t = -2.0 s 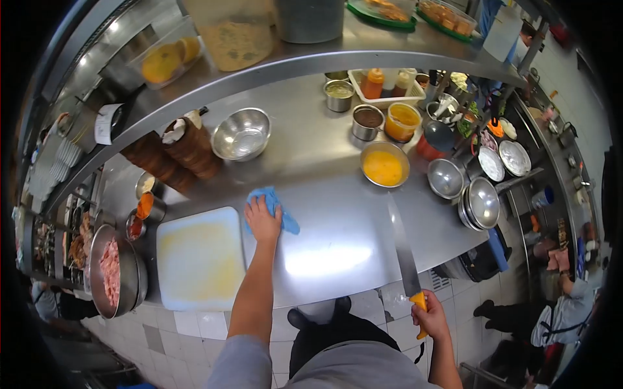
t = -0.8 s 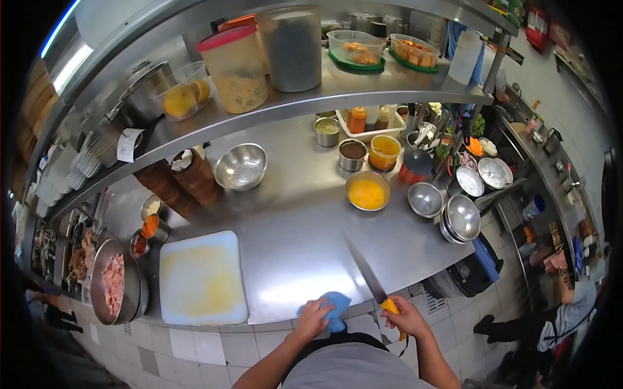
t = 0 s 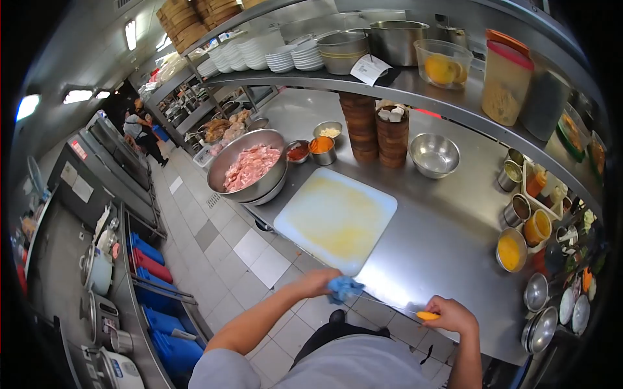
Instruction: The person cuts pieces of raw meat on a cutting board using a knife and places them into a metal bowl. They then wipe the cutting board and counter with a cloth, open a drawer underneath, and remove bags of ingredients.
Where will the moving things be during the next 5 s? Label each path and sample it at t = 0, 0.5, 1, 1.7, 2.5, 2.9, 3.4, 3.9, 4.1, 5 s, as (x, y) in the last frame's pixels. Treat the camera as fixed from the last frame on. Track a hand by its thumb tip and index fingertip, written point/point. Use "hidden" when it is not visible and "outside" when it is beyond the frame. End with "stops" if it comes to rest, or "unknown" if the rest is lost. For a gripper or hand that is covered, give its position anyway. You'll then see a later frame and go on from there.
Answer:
blue cloth: (344, 289) (299, 199) (309, 176) (285, 202) (385, 241) (372, 170) (419, 233) (393, 281) (360, 250) (348, 241)
knife with yellow handle: (397, 307) (428, 289) (398, 280) (399, 271) (431, 309) (430, 336) (444, 323) (427, 296) (401, 275) (374, 231)
left hand: (334, 291)/(342, 276) (290, 197)/(289, 181) (298, 187)/(301, 177) (272, 199)/(276, 189) (377, 232)/(383, 219) (380, 184)/(381, 172) (412, 256)/(419, 243) (382, 277)/(396, 269) (348, 246)/(359, 233) (303, 237)/(319, 218)
right hand: (424, 324)/(429, 309) (420, 314)/(427, 304) (387, 299)/(395, 293) (390, 288)/(396, 285) (412, 328)/(420, 325) (411, 353)/(419, 351) (425, 342)/(434, 339) (412, 316)/(421, 312) (390, 295)/(401, 290) (339, 240)/(359, 229)

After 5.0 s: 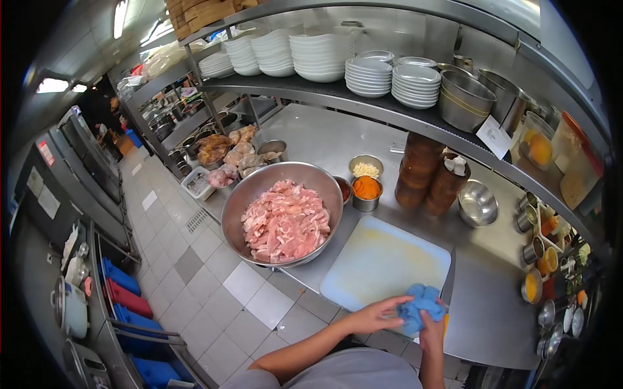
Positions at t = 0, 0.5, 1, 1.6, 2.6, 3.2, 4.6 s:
blue cloth: (422, 307) (472, 326) (465, 317) (471, 307) stops
knife with yellow handle: (449, 295) (445, 307) stops
left hand: (399, 321)/(411, 296) (248, 266)/(257, 265) (270, 254)/(282, 246) (293, 285)/(301, 278) (469, 327)/(469, 315) (496, 348)/(501, 338) (497, 343)/(497, 336)
right hand: (420, 310)/(434, 294) (468, 323)/(483, 314) (452, 324)/(469, 318) (465, 337)/(480, 329) outside outside/(515, 388) (507, 388)/(508, 378)

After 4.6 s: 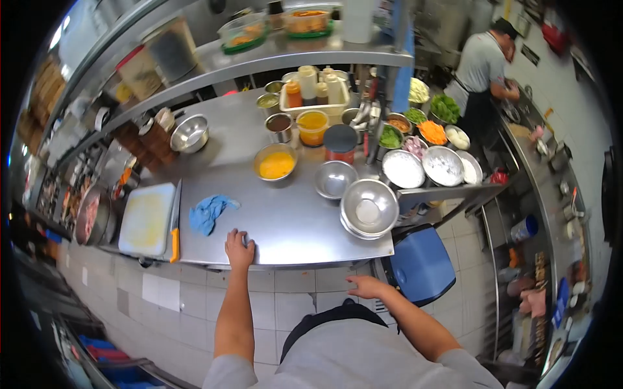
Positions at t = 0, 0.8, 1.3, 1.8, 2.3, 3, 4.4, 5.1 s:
clear plastic drawer: hidden hidden (300, 275) (300, 275) (303, 277) (306, 295) (283, 303) (283, 303)
red plastic bag: hidden hidden hidden hidden hidden (303, 281) (315, 289) (320, 300)
left hand: (252, 239)/(246, 231) (251, 241)/(244, 230) (251, 241)/(245, 231) (271, 285)/(269, 281) (300, 275)/(295, 277) (297, 312)/(293, 312) (291, 284)/(288, 281) (285, 308)/(286, 307)
right hand: (347, 291)/(346, 277) (328, 255)/(322, 254) (323, 275)/(321, 280) (322, 282)/(323, 263) (321, 281)/(323, 261) (320, 277)/(322, 261) (330, 291)/(332, 283) (343, 299)/(343, 295)

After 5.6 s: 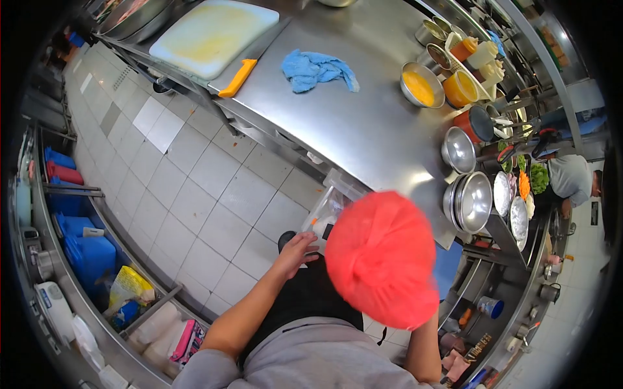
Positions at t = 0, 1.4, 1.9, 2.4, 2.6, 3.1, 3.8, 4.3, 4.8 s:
red plastic bag: (382, 259) (379, 139) stops
round bundle wrapped in clear plastic: hidden (351, 219) (331, 269) (277, 288) (276, 289) (296, 297) (368, 242) (374, 236) (374, 236)
flat pack of clear plastic bags: hidden hidden hidden hidden hidden (364, 218) (424, 273) (399, 261) (323, 227)
left hand: (310, 232)/(314, 232) (312, 243)/(297, 229) (306, 250)/(313, 248) (256, 298)/(252, 283) (249, 311)/(250, 297) (262, 297)/(261, 285) (349, 217)/(333, 209) (360, 232)/(355, 225) (304, 222)/(306, 211)
right hand: (420, 265)/(411, 256) (376, 225)/(371, 224) (379, 263)/(371, 263) (363, 217)/(375, 205) (359, 209)/(368, 200) (369, 230)/(369, 226) (427, 298)/(427, 281) (403, 287)/(406, 268) (355, 245)/(362, 243)

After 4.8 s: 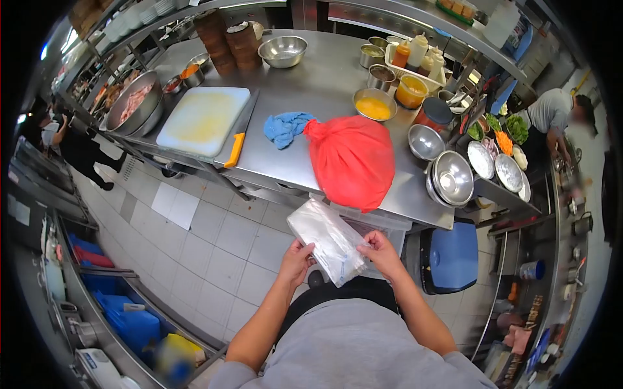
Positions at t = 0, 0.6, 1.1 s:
flat pack of clear plastic bags: (328, 241) (287, 235) (286, 134)
left hand: (313, 242)/(313, 234) (279, 243)/(274, 229) (288, 147)/(275, 133)
right hand: (357, 247)/(363, 244) (318, 248)/(320, 241) (359, 187)/(351, 195)

